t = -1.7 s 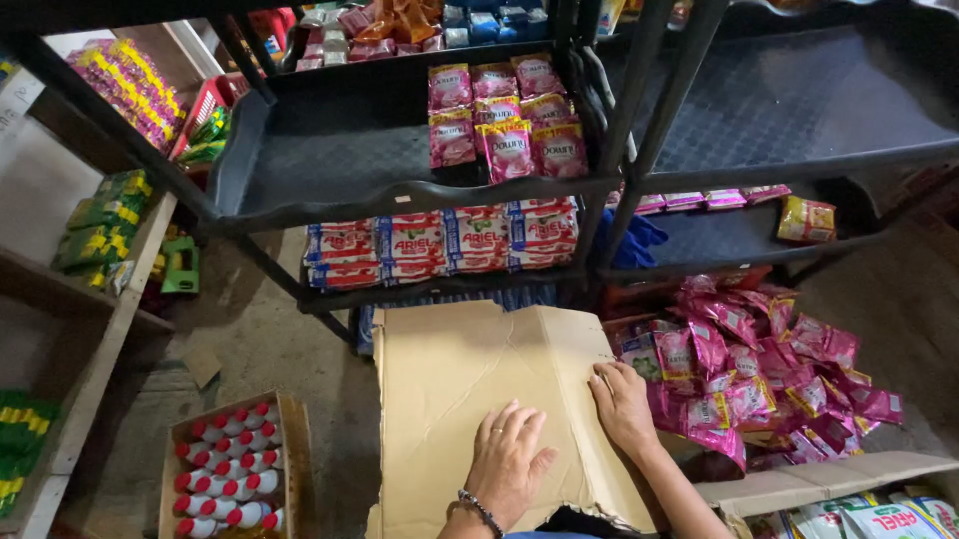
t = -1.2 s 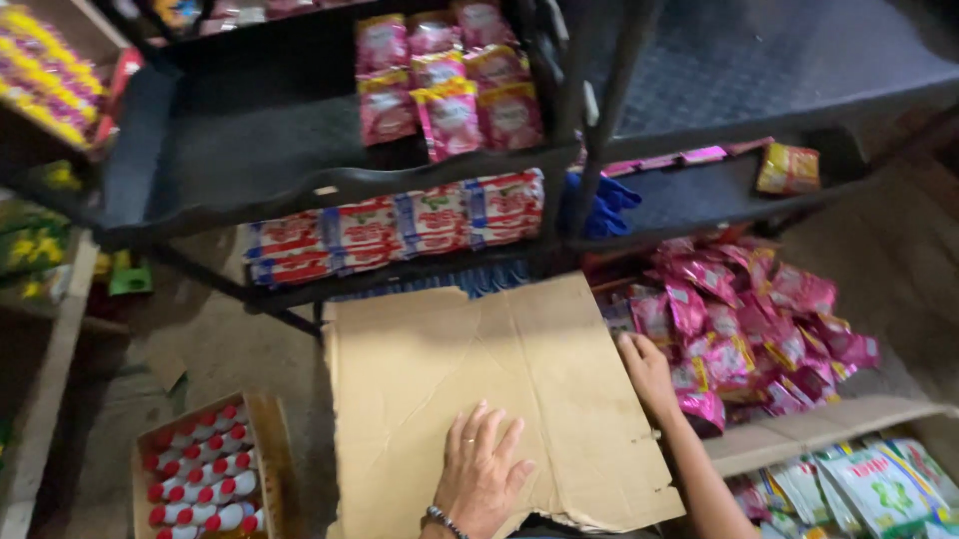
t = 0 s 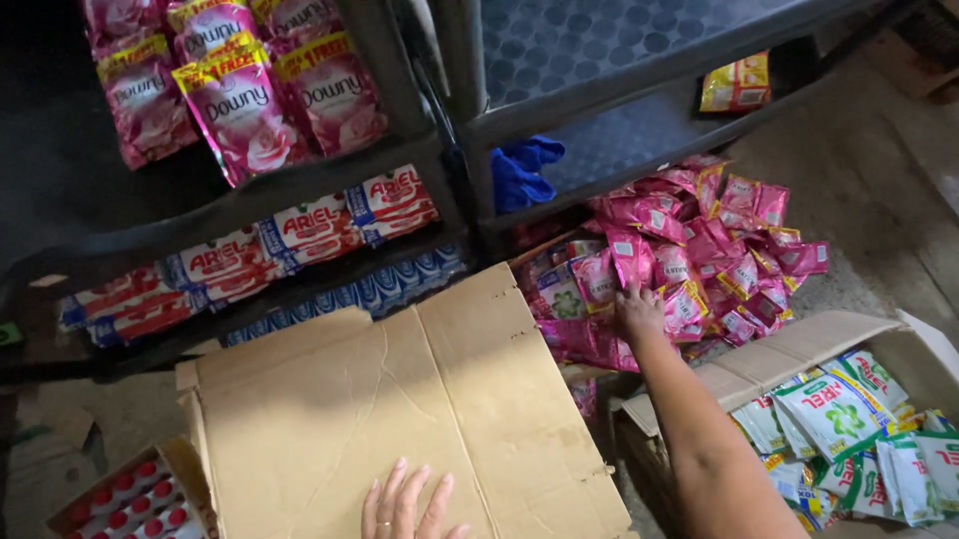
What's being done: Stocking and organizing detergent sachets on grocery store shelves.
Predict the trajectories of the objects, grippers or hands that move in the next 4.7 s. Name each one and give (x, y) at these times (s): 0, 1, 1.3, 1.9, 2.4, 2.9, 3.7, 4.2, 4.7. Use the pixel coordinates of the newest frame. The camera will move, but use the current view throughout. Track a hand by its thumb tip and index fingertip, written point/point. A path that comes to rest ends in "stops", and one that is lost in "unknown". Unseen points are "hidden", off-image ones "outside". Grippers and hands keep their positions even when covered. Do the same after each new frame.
pink Downy sachet strip: (631, 260) (630, 253) (706, 262) (457, 427) outside outside outside outside outside
left hand: (470, 522)/(445, 476) (463, 527)/(442, 480) (458, 531)/(442, 488) outside/(368, 495) outside/(277, 537) outside/(352, 502) (372, 484)/(370, 472) (333, 479)/(343, 434) outside
right hand: (610, 313)/(621, 298) (683, 249)/(666, 228) (802, 193)/(810, 156) unknown

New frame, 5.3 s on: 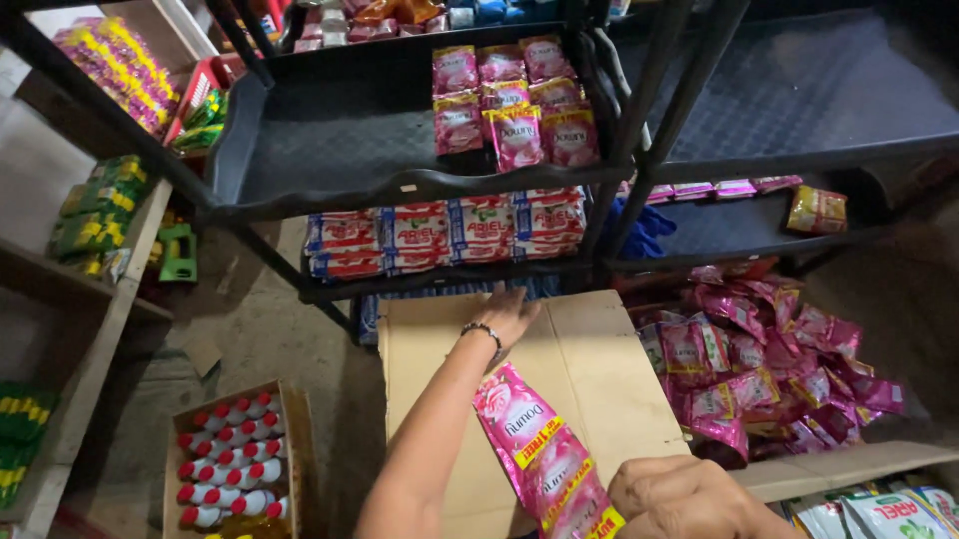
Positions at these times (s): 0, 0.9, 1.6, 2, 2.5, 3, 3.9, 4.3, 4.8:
pink Downy sachet strip: (545, 457) (486, 379) (473, 336) (493, 325) (500, 320) (504, 323) (531, 355) (520, 390) (493, 373)
flat brown cardboard sheet: (524, 412) (513, 445) stops
left hand: (537, 307)/(520, 291) (419, 382)/(513, 354) (483, 360)/(491, 367) (476, 339)/(497, 367) (451, 340)/(497, 365) (503, 394)/(520, 402) (517, 443)/(534, 437) (493, 390)/(495, 419) (465, 340)/(488, 375)
right hand: outside (513, 354)/(510, 336) (490, 295)/(486, 286) (500, 304)/(493, 290) (519, 247)/(496, 272) (507, 223)/(511, 259) (545, 206)/(537, 229) (516, 305)/(498, 337) (507, 344)/(505, 347)

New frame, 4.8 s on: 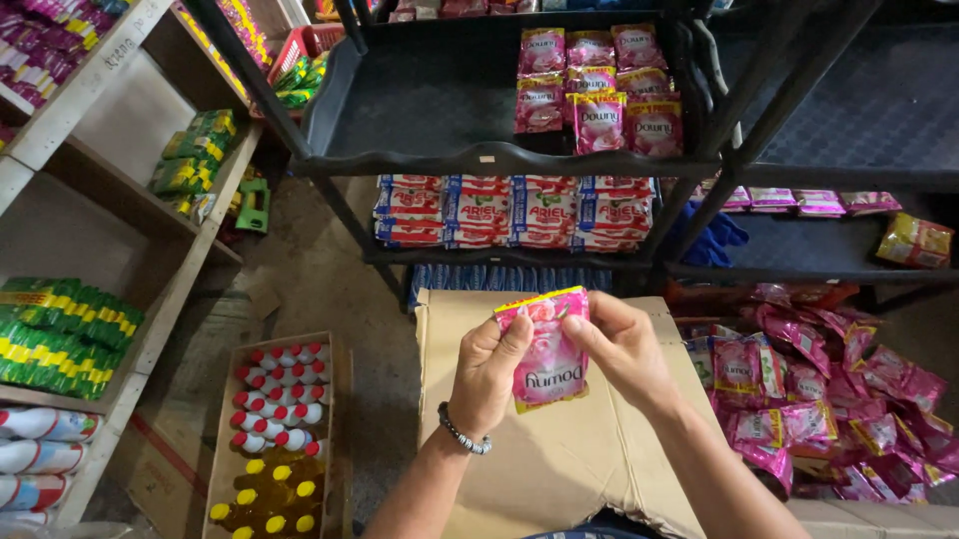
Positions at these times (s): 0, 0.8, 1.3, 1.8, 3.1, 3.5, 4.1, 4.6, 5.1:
pink Downy sachet strip: (545, 350) (545, 338) (581, 446) (540, 459) (562, 342) (573, 313) (565, 310) (559, 310) (564, 347)
left hand: (524, 313)/(541, 351) (549, 346)/(551, 332) (571, 410)/(583, 439) (559, 430)/(557, 449) (498, 345)/(574, 341) (570, 389)/(579, 366) (510, 348)/(575, 378) (517, 313)/(532, 295) (539, 319)/(544, 303)
right hand: (561, 325)/(558, 329) (548, 397)/(544, 364) (618, 383)/(569, 351) (592, 450)/(585, 425) (589, 255)/(581, 244) (595, 249)/(591, 243) (592, 263)/(586, 254) (578, 293)/(586, 288) (568, 293)/(572, 290)

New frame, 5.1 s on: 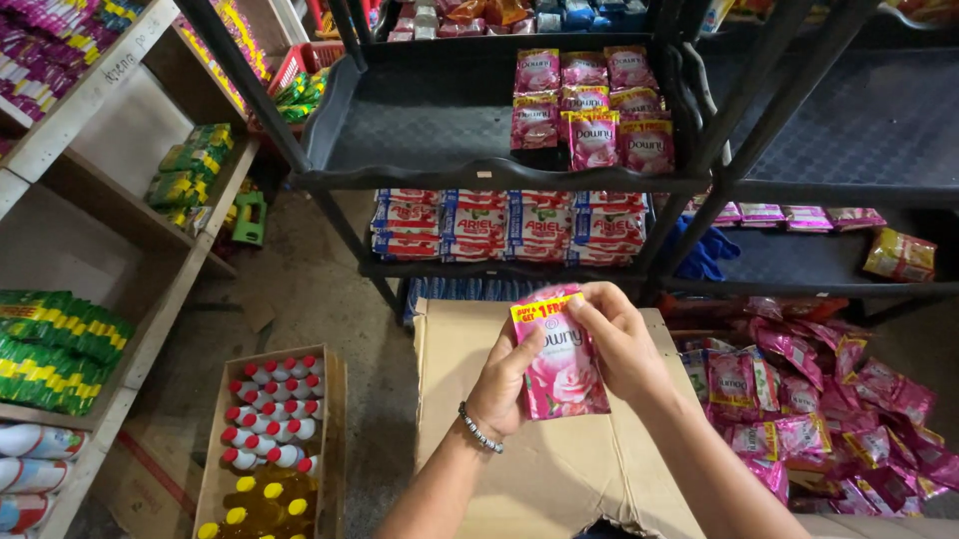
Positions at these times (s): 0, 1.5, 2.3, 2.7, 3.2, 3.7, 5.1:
pink Downy sachet strip: (559, 355) (571, 358) (607, 285) (584, 306) (586, 325) (574, 363) (552, 335)
left hand: (535, 327)/(540, 312) (553, 376)/(546, 327) (558, 433)/(585, 390) (581, 429)/(544, 366) (565, 364)/(566, 360) (558, 352)/(559, 355) (534, 321)/(538, 305)
right hand: (563, 301)/(566, 299) (588, 305)/(578, 286) (628, 257)/(624, 212) (601, 278)/(595, 253) (606, 282)/(635, 219) (639, 316)/(569, 299) (560, 315)/(572, 284)

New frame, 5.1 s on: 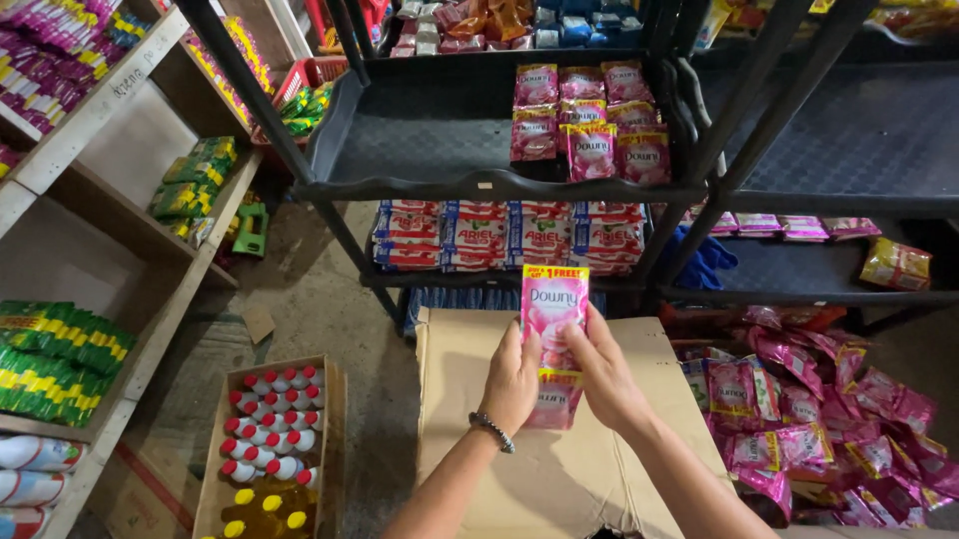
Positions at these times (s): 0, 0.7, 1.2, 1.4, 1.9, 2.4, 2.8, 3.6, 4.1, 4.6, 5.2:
pink Downy sachet strip: (551, 344) (548, 335) (555, 282) (548, 265) (515, 192) (501, 137) (496, 124) (498, 114) (501, 109) (498, 103) (507, 105)
left hand: (534, 331)/(537, 314) (534, 315)/(526, 296) (544, 331)/(537, 299) (531, 315)/(522, 281) (499, 237)/(487, 207) (495, 149)/(484, 132) (488, 163)/(481, 164) (488, 154)/(485, 152) (477, 140)/(478, 146) (477, 136)/(484, 140) (486, 159)/(484, 144)
right hand: (559, 325)/(571, 294) (560, 327)/(577, 290) (574, 258)/(582, 234) (569, 239)/(563, 219) (527, 156)/(533, 149) (515, 111)/(515, 113) (502, 117)/(512, 108) (493, 139)/(494, 111) (491, 123)/(501, 105) (489, 119)/(499, 102) (512, 264)/(508, 242)

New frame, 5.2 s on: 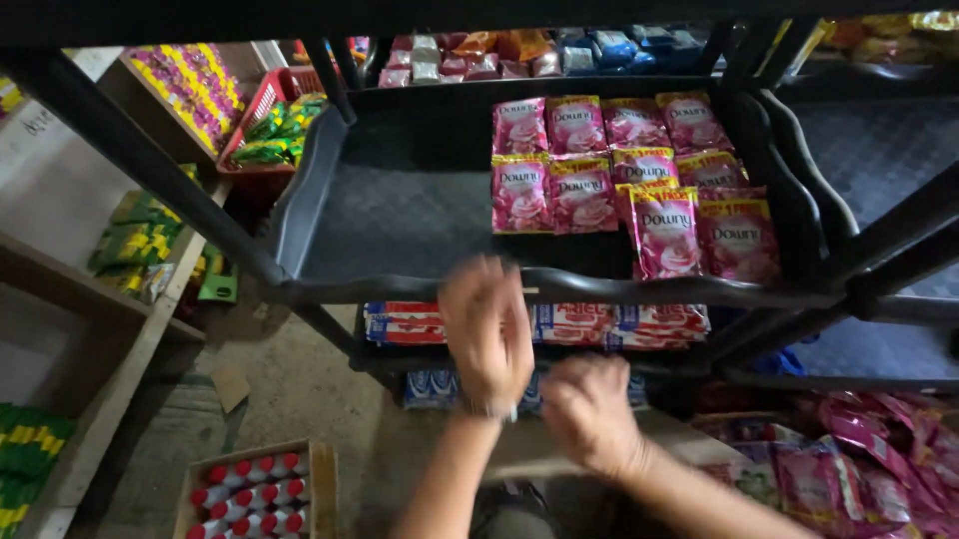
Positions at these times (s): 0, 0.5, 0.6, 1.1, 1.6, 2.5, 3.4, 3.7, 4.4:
flat brown cardboard sheet: (577, 446) (577, 446) (577, 446) (577, 446) (535, 484) (592, 466) outside outside outside
left hand: (523, 290)/(521, 274) (566, 522)/(553, 509) outside/(556, 538) outside outside outside outside outside outside
right hand: (552, 406)/(546, 379) (584, 537)/(583, 530) (580, 538)/(573, 526) outside (586, 520)/(590, 508) (625, 486)/(612, 470) outside outside outside

